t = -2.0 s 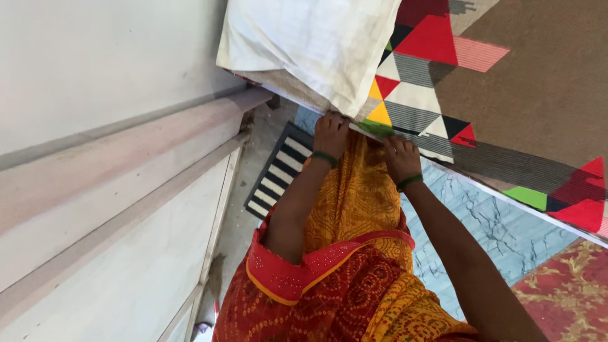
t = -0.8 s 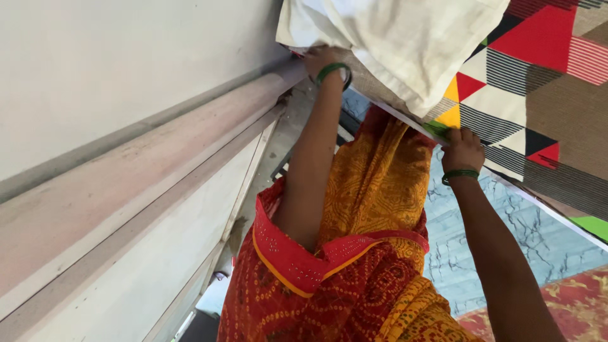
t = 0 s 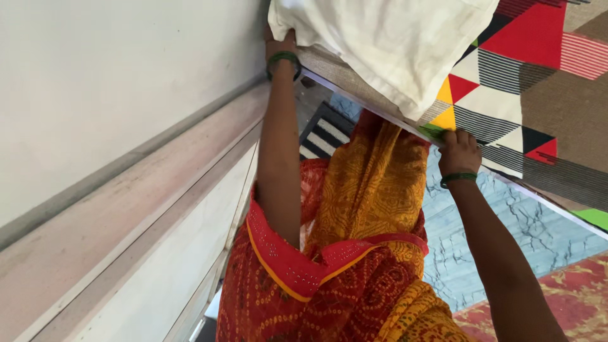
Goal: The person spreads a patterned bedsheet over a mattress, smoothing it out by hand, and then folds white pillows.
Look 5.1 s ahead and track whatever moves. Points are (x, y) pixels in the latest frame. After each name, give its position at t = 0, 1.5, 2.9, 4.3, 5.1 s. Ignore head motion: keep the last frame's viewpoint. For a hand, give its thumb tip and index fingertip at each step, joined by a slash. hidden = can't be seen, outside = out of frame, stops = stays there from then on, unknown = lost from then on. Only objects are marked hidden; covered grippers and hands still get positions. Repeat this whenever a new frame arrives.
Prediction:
patterned brown bedsheet: (532, 100) (553, 129) (594, 148) outside outside
left hand: (298, 21)/(279, 29) (394, 127)/(378, 100) (461, 162)/(470, 146) (467, 168)/(470, 149) (553, 194)/(584, 151)
right hand: (440, 150)/(446, 138) (462, 166)/(465, 156) (537, 189)/(551, 178) (549, 200)/(605, 162) (568, 200)/outside

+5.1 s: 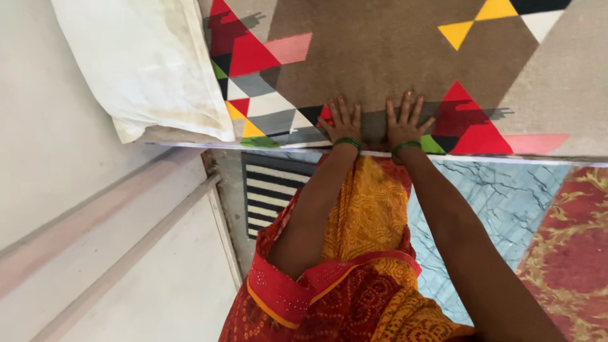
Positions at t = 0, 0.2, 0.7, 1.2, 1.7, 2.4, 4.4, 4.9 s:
patterned brown bedsheet: (404, 76) (417, 78) (426, 79) (423, 80) (419, 78) (434, 48) outside outside
left hand: (366, 142)/(358, 100) (368, 147)/(357, 100) (366, 146)/(357, 99) (365, 144)/(358, 96) (369, 146)/(357, 98) (370, 143)/(357, 99) outside outside
right hand: (381, 141)/(389, 96) (387, 149)/(393, 110) (456, 147)/(456, 146) (442, 154)/(445, 145) (437, 134)/(446, 131) (477, 13)/outside outside outside

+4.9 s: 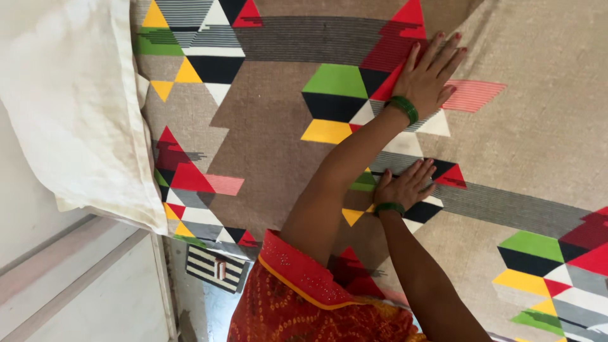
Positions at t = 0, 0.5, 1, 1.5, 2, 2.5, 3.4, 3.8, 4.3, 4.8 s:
patterned brown bedsheet: (380, 157) (409, 165) (418, 155) (431, 160) (423, 185) (444, 200) (502, 234) (515, 236) (540, 242) (565, 234)
left hand: (454, 87)/(464, 48) (420, 134)/(420, 103) (419, 133)/(418, 102) (419, 134)/(419, 103) (420, 132)/(421, 103) (445, 137)/(427, 104) (509, 196)/(504, 171) (511, 196)/(505, 172) (505, 194)/(500, 171) outside
right hand: (388, 170)/(424, 161) (415, 165)/(429, 157) (517, 44)/(517, 48) (509, 99)/(512, 100) (524, 160)/(566, 141) (536, 162)/(572, 142) (577, 190)/outside outside outside outside

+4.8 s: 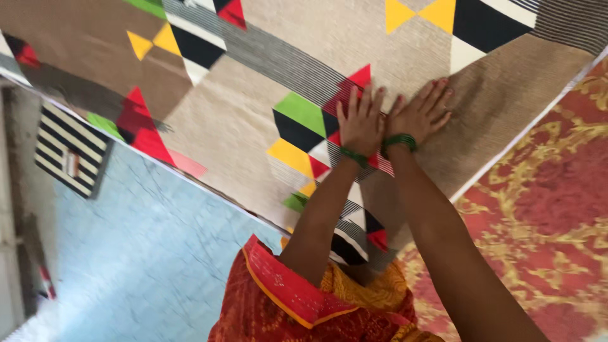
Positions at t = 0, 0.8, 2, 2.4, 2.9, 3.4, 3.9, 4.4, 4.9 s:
patterned brown bedsheet: (323, 100) (355, 103) (408, 63) (438, 62) (455, 61) (450, 51) (450, 44) (460, 28) outside
left hand: (382, 115)/(378, 86) (386, 116)/(383, 87) (446, 101)/(404, 93) (452, 97)/(403, 91) (460, 91)/(416, 90) (523, 95)/(512, 94) (601, 43)/(554, 27) outside/(566, 0) outside/(558, 3)
right hand: (403, 94)/(439, 79) (443, 97)/(447, 66) (444, 96)/(442, 66) (545, 61)/(523, 42) (545, 46)/(544, 40) (577, 32)/(564, 22) outside outside outside

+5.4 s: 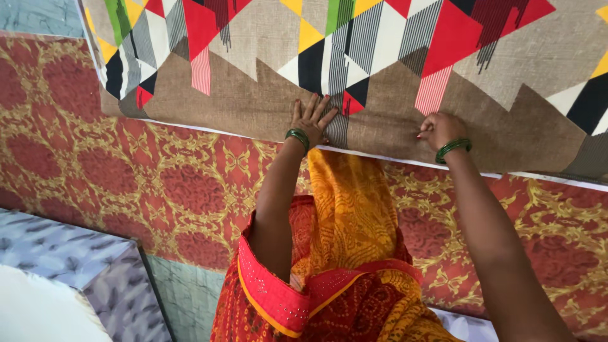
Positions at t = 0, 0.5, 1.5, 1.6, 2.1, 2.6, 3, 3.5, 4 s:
patterned brown bedsheet: (356, 71) (361, 72) (364, 73) (365, 69) (367, 57) (376, 50) (415, 57) (435, 74) (427, 80)
left hand: (329, 142)/(337, 108) (330, 142)/(337, 106) (394, 135)/(399, 123) (395, 133)/(400, 121) (417, 138)/(422, 122) (447, 153)/(447, 129) (453, 154)/(450, 127) (452, 152)/(450, 128) (448, 151)/(453, 140)
right hand: (419, 136)/(425, 130) (417, 138)/(422, 133) (421, 142)/(423, 136) (440, 143)/(443, 136) (465, 139)/(472, 137) (466, 138)/(472, 137) (469, 138)/(475, 134) (498, 161)/(505, 151) (495, 165)/(503, 164)

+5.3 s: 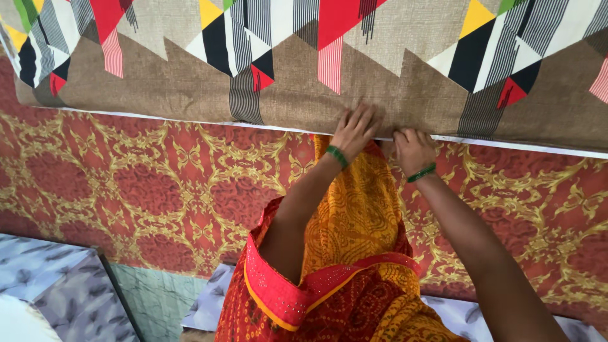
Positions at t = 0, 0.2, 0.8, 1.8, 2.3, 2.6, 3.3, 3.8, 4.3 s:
patterned brown bedsheet: (323, 62) (323, 63) (312, 66) (298, 54) (300, 50) (302, 51) (308, 59) (305, 56) (292, 58)
left hand: (357, 140)/(376, 121) (334, 144)/(346, 131) (319, 128)/(326, 106) (302, 111)/(324, 88) (306, 117)/(323, 98) (310, 114)/(322, 95) (305, 115)/(324, 94) (307, 112)/(325, 92) (304, 118)/(324, 97)
right hand: (397, 142)/(395, 134) (386, 146)/(382, 136) (363, 131)/(360, 103) (365, 113)/(361, 101) (364, 113)/(363, 105) (371, 134)/(368, 108) (389, 123)/(387, 108) (387, 122)/(385, 105) (384, 119)/(387, 109)

